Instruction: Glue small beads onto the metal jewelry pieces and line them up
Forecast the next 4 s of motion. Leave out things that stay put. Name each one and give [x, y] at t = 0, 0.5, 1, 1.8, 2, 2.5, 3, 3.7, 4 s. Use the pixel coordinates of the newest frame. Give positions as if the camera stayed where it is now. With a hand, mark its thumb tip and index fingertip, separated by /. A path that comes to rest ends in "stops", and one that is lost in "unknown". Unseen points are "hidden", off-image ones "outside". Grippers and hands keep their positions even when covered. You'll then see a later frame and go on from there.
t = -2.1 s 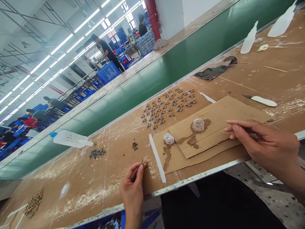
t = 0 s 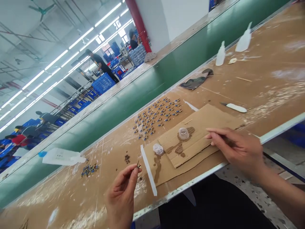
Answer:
blue and gold metal jewelry piece: [139, 165] [172, 134] [184, 126] [186, 126] [184, 127] [140, 175] [140, 178] [141, 177] [143, 176]
thin wooden glue toothpick: [206, 130] [215, 122] [221, 119] [222, 119] [221, 119] [213, 126] [206, 132] stops
left hand: [138, 171]/[136, 167] [174, 136]/[167, 135] [185, 127]/[181, 129] [188, 127]/[184, 129] [185, 128]/[181, 131] [144, 177]/[138, 179] [141, 178]/[137, 182] [142, 177]/[138, 182] [142, 175]/[140, 179]
right hand: [213, 135]/[208, 131] [224, 129]/[217, 124] [230, 127]/[221, 122] [231, 127]/[222, 122] [231, 127]/[223, 121] [221, 132]/[214, 128] [212, 135]/[206, 132] stops

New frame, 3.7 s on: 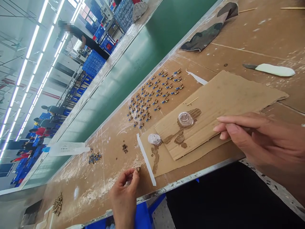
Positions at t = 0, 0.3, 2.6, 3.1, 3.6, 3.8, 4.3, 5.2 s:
blue and gold metal jewelry piece: [138, 169] [139, 168] outside outside [139, 176] [139, 129] [133, 132] [133, 132]
thin wooden glue toothpick: [217, 119] [217, 119] hidden hidden hidden [213, 128] [214, 127] [212, 128]
small dark ring bead: [139, 170] [140, 169] outside outside [142, 171] hidden hidden hidden
right hand: [228, 124]/[218, 118] [229, 127]/[216, 120] outside outside [211, 185]/[195, 186] [227, 139]/[213, 133] [222, 138]/[213, 127] [222, 138]/[213, 130]

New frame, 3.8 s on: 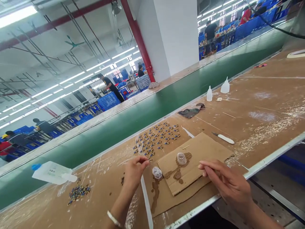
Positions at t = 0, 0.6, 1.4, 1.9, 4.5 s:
small dark ring bead: hidden hidden [125, 194] [136, 206] [136, 208]
left hand: [147, 162]/[147, 163] [130, 167]/[131, 169] [125, 195]/[127, 200] [133, 205]/[135, 210] [77, 206]/[75, 202]

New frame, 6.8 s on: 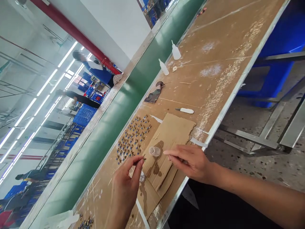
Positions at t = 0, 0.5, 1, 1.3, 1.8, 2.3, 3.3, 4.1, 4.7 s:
blue and gold metal jewelry piece: [143, 158] [143, 155] [143, 155] [150, 149] [155, 147] [151, 150] [129, 225] [133, 217] [133, 215]
thin wooden glue toothpick: [163, 153] [165, 149] [164, 149] [163, 148] [165, 147] [165, 147] [165, 155] stops
small dark ring bead: [132, 223] [132, 223] [132, 223] [132, 223] [132, 223] [132, 223] [132, 223] [134, 218] [134, 216]
left hand: [143, 163]/[143, 160] [142, 154]/[140, 153] [144, 156]/[141, 155] [149, 150]/[149, 152] [154, 148]/[153, 150] [150, 152]/[149, 153] outside [133, 220]/[132, 224] [133, 216]/[134, 221]
right hand: [172, 157]/[164, 155] [174, 152]/[167, 151] [174, 153]/[167, 152] [174, 153]/[168, 150] [175, 152]/[168, 149] [176, 151]/[169, 148] [170, 157]/[166, 157] [171, 157]/[168, 153] [171, 157]/[167, 156]

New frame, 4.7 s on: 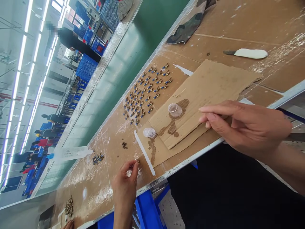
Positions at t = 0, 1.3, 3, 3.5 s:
blue and gold metal jewelry piece: [138, 162] [160, 192] [137, 186] [132, 112]
thin wooden glue toothpick: [199, 109] hidden hidden [201, 103]
small dark ring bead: [139, 162] [161, 190] hidden hidden
left hand: [138, 163]/[138, 165] [152, 192]/[158, 190] [134, 194]/[138, 192] [131, 111]/[132, 113]
right hand: [206, 114]/[199, 112] [163, 198]/[159, 196] [179, 180]/[165, 185] [211, 110]/[201, 105]

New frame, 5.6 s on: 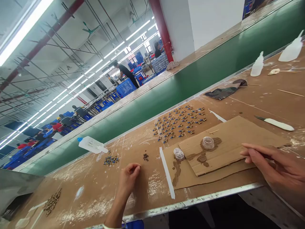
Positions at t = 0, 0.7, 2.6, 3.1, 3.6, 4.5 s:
blue and gold metal jewelry piece: hidden hidden hidden [119, 147] [130, 166] [174, 153]
thin wooden glue toothpick: hidden [241, 144] hidden hidden hidden [249, 139]
small dark ring bead: [140, 166] [155, 176] stops
left hand: [140, 167]/[142, 170] [151, 178]/[154, 177] unknown

